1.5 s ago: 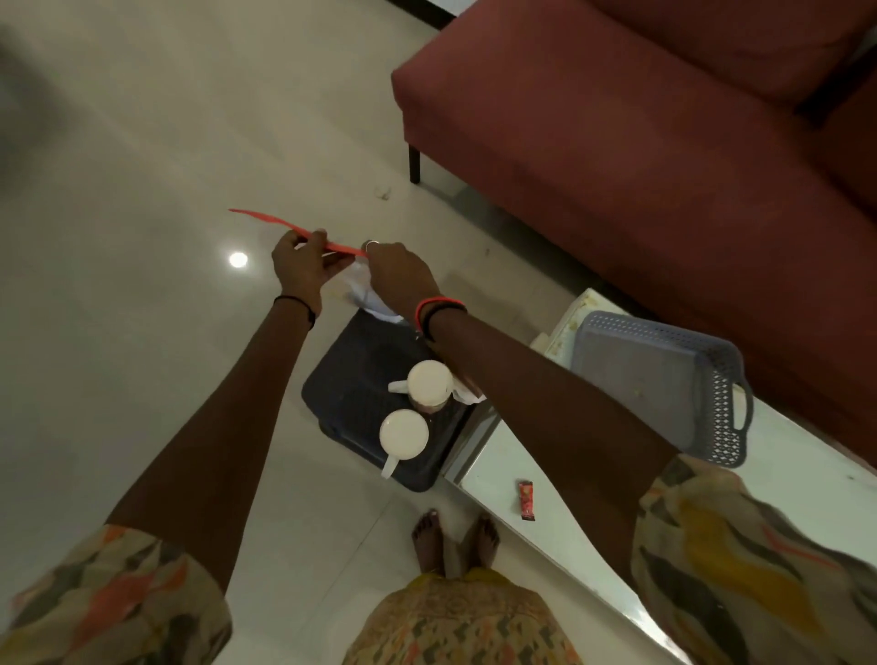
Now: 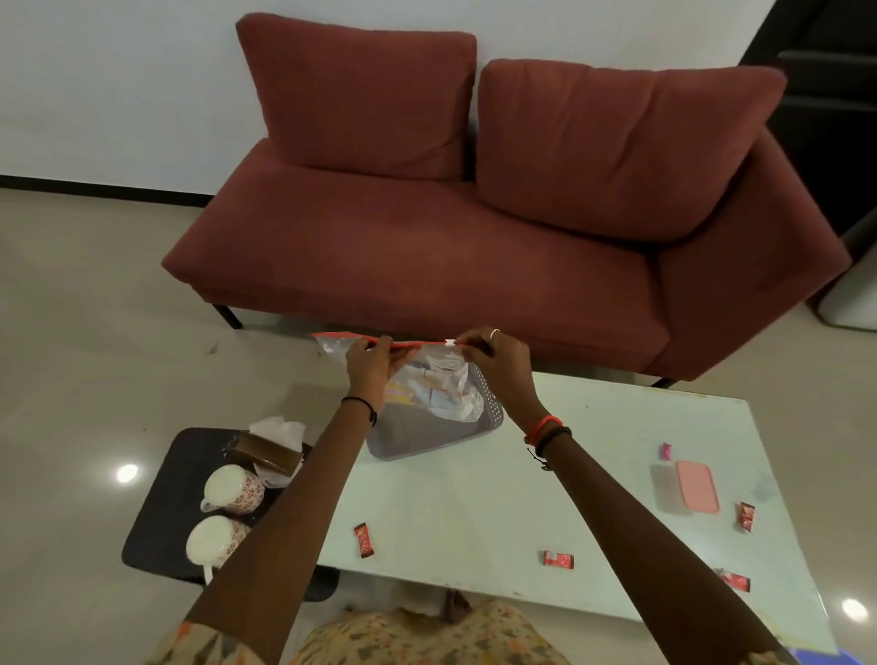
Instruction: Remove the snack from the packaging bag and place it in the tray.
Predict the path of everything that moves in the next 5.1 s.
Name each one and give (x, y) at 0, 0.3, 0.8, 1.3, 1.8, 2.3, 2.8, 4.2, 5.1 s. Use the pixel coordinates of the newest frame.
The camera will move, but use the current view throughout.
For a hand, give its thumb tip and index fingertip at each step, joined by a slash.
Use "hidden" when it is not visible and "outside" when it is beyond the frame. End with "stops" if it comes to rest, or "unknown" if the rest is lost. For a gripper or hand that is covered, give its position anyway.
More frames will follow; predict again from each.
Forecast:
clear zip bag with red seal: (418, 373) (465, 397) (484, 427) (508, 416) (533, 403) (529, 403) (517, 413) (420, 436) (404, 421)
yellow and red snack packet: hidden (456, 421) (467, 457) (488, 448) (523, 434) (527, 434) (518, 443) (425, 444) (400, 428)
left hand: (394, 341)/(394, 344) (435, 345)/(437, 364) (511, 373)/(503, 369) (494, 387)/(486, 388) (468, 412)/(457, 410) (462, 436)/(451, 433) (514, 379)/(510, 379) (418, 386)/(415, 390) (399, 366)/(398, 365)
right hand: (467, 352)/(461, 347) (505, 361)/(501, 357) (529, 376)/(519, 371) (567, 370)/(555, 355) (605, 346)/(597, 337) (584, 336)/(579, 335) (572, 338)/(569, 341) (445, 419)/(433, 416) (419, 408)/(418, 412)

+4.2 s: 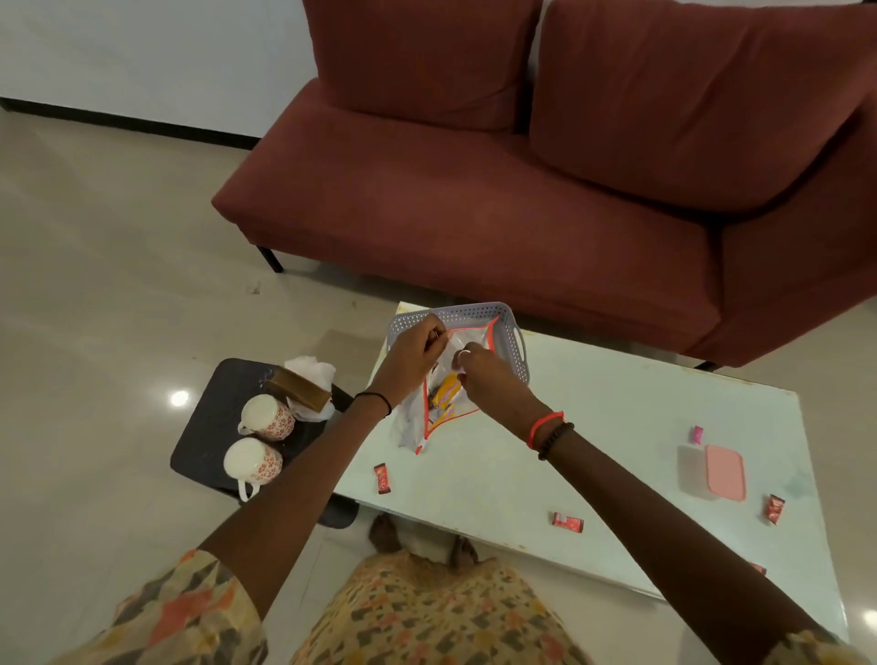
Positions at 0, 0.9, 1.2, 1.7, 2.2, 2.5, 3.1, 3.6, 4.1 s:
clear zip bag with red seal: (441, 384) (427, 368) (425, 360) (419, 338) (415, 336) (409, 333) (412, 335) (423, 346) (448, 359)
silver snack packet with red trim: hidden hidden (423, 368) (485, 281) (511, 349) (511, 364) stops
yellow and red snack packet: (445, 392) (422, 374) (421, 379) (411, 367) (407, 359) (404, 357) (407, 358) (413, 368) (436, 382)
left hand: (444, 334)/(440, 338) (427, 314)/(426, 313) (427, 315)/(425, 311) (404, 303)/(400, 308) (400, 301)/(396, 305) (392, 301)/(389, 305) (397, 302)/(394, 307) (416, 314)/(411, 316) (439, 324)/(437, 326)
right hand: (468, 370)/(456, 366) (444, 360)/(443, 364) (443, 346)/(438, 350) (504, 286)/(498, 275) (520, 352)/(521, 351) (523, 367)/(521, 368) (528, 361)/(534, 357) (445, 312)/(441, 312) (426, 365)/(428, 358)

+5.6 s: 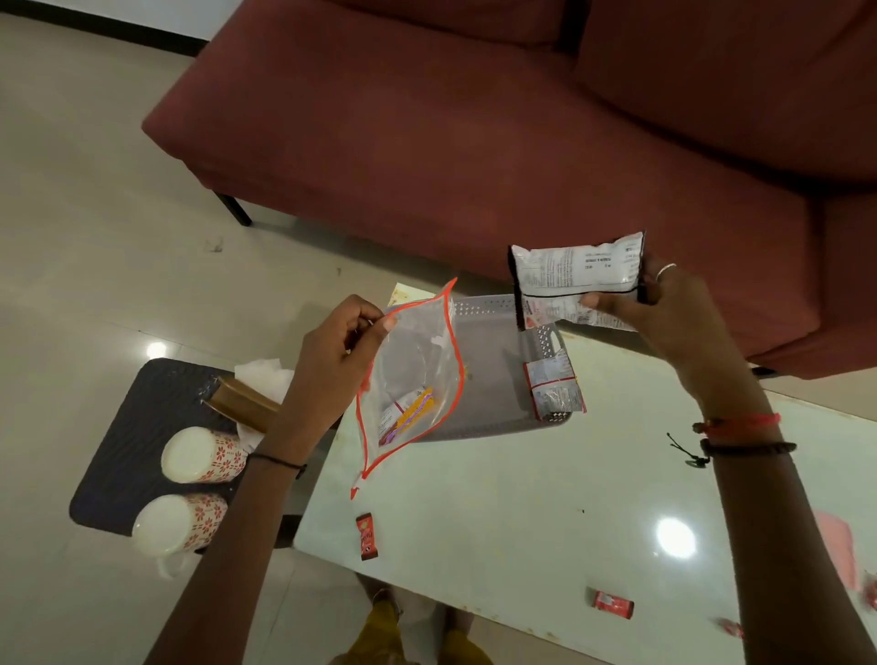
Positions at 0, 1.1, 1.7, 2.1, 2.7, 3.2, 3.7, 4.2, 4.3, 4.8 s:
clear zip bag with red seal: (408, 381) (419, 344) (440, 384) (493, 421) (534, 440) (478, 408) (465, 434) (433, 415) (433, 413) (419, 398)
silver snack packet with black trim: (578, 284) (540, 327) stops
yellow and red snack packet: (407, 414) (416, 386) (432, 404) (449, 471) (449, 454) (449, 441) (486, 347) (575, 336) (559, 357) (535, 388)
left hand: (387, 318)/(379, 319) (399, 294)/(394, 297) (423, 323)/(415, 322) (480, 365)/(475, 370) (522, 376)/(516, 379) (466, 336)/(461, 336) (447, 361)/(453, 364) (409, 352)/(410, 357) (406, 350)/(407, 355) (388, 337)/(391, 343)
right hand: (580, 301)/(590, 269) (551, 323)/(570, 321) (463, 328)/(448, 332) (451, 440)/(447, 429) (467, 439)/(461, 434) (491, 425)/(455, 398) (565, 355)/(546, 330) (599, 349)/(597, 349) (584, 363)/(583, 362) (552, 389)/(552, 389)

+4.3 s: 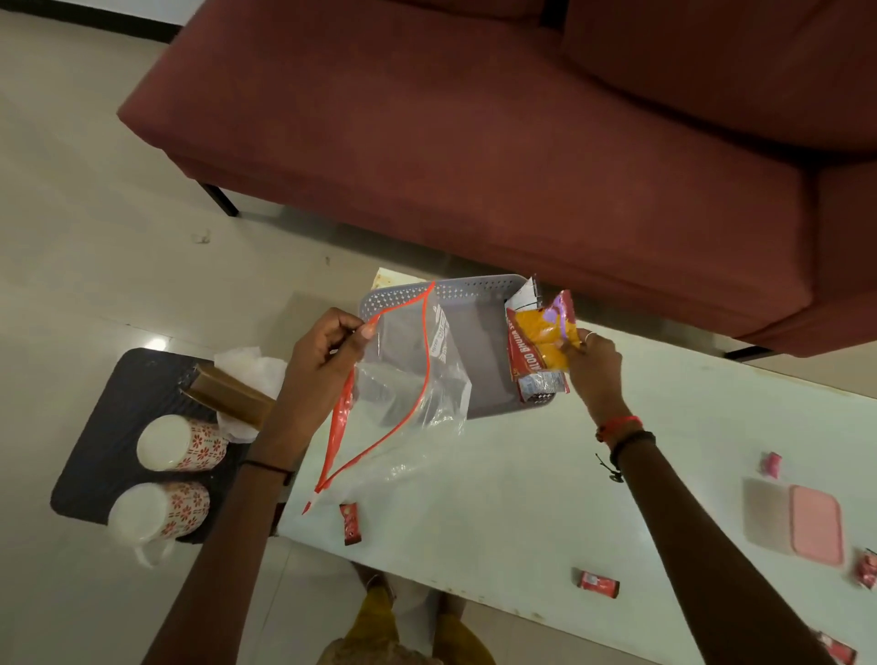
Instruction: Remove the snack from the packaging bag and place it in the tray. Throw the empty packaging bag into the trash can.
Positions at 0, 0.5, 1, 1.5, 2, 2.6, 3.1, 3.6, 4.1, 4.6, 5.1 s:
clear zip bag with red seal: (397, 391) (385, 375) (382, 360) (389, 363) (422, 385) (474, 433) (541, 548) outside outside outside outside
yellow and red snack packet: (541, 337) (520, 370) stops
left hand: (367, 327)/(369, 333) (351, 315)/(355, 321) (349, 305)/(352, 310) (355, 309)/(359, 319) (398, 346)/(411, 359) (342, 378)/(334, 353) (539, 530)/(529, 362) (558, 622)/(526, 561) outside outside outside
right hand: (562, 341)/(562, 341) (533, 370)/(534, 370) (533, 361)/(532, 359) (493, 400)/(516, 372) (400, 413)/(452, 341) (547, 426)/(536, 397) (585, 501)/(561, 494) (646, 648)/(635, 620) outside outside outside

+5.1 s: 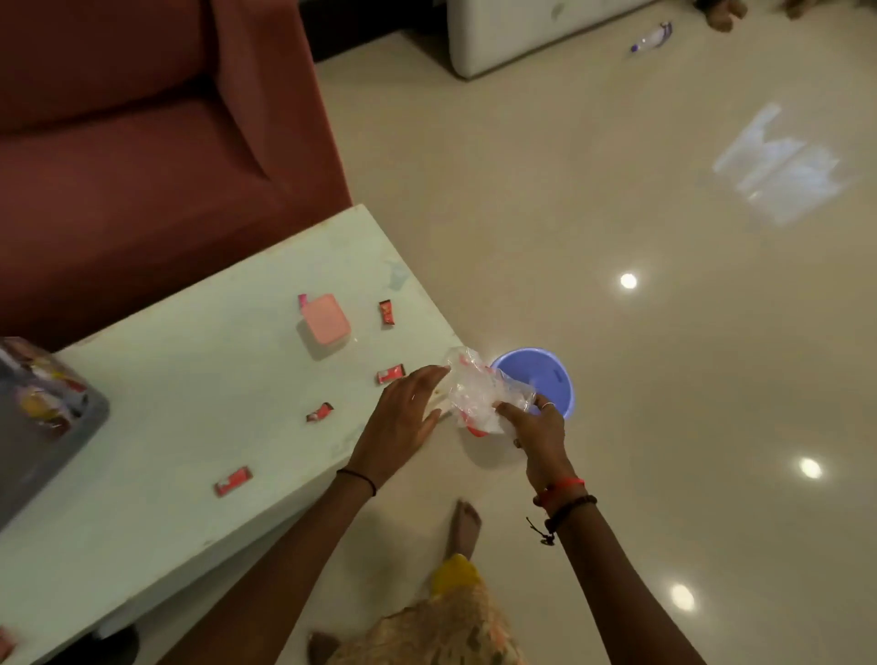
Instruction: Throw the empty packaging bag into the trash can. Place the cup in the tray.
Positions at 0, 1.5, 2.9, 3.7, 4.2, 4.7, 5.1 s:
clear zip bag with red seal: (480, 394) (535, 375) hidden hidden hidden hidden hidden
left hand: (443, 407)/(447, 367) (432, 351)/(420, 325) outside outside outside outside outside
right hand: (503, 402)/(518, 392) (502, 364)/(507, 339) outside outside outside outside outside

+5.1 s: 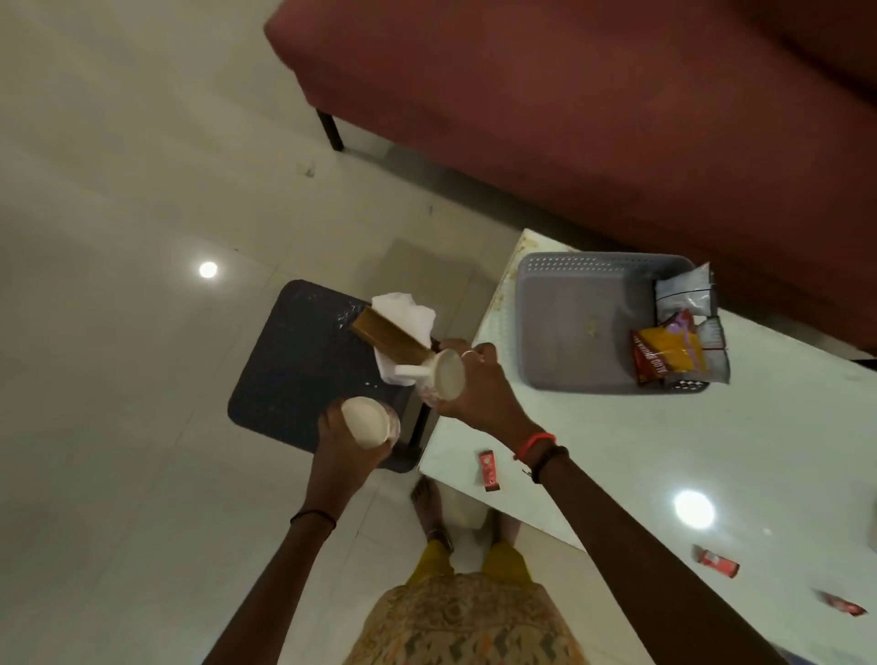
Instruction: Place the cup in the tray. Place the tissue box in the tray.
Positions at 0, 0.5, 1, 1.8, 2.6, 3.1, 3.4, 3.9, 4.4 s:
white floral mug: (369, 422) (527, 315) (596, 295) (627, 283) stops
white floral mug: (441, 376) (611, 344) (605, 354) (621, 346) (632, 343) stops
brown wooden tissue holder: (391, 337) (391, 337) (391, 337) (391, 337) (391, 337) (391, 337) (388, 336) (386, 331) (489, 299)
left hand: (395, 448)/(345, 399) (550, 344)/(513, 287) (602, 320)/(584, 265) (634, 310)/(620, 259) (569, 283)/(555, 258) (375, 335)/(385, 285) (358, 345)/(374, 304) (368, 322)/(377, 300) (469, 278)/(490, 262)
right hand: (428, 402)/(445, 348) (604, 366)/(626, 322) (602, 368)/(618, 330) (611, 357)/(637, 344) (628, 354)/(665, 334) (435, 344)/(470, 315) (400, 362)/(423, 328) (398, 354)/(411, 331) (492, 333)/(510, 313)

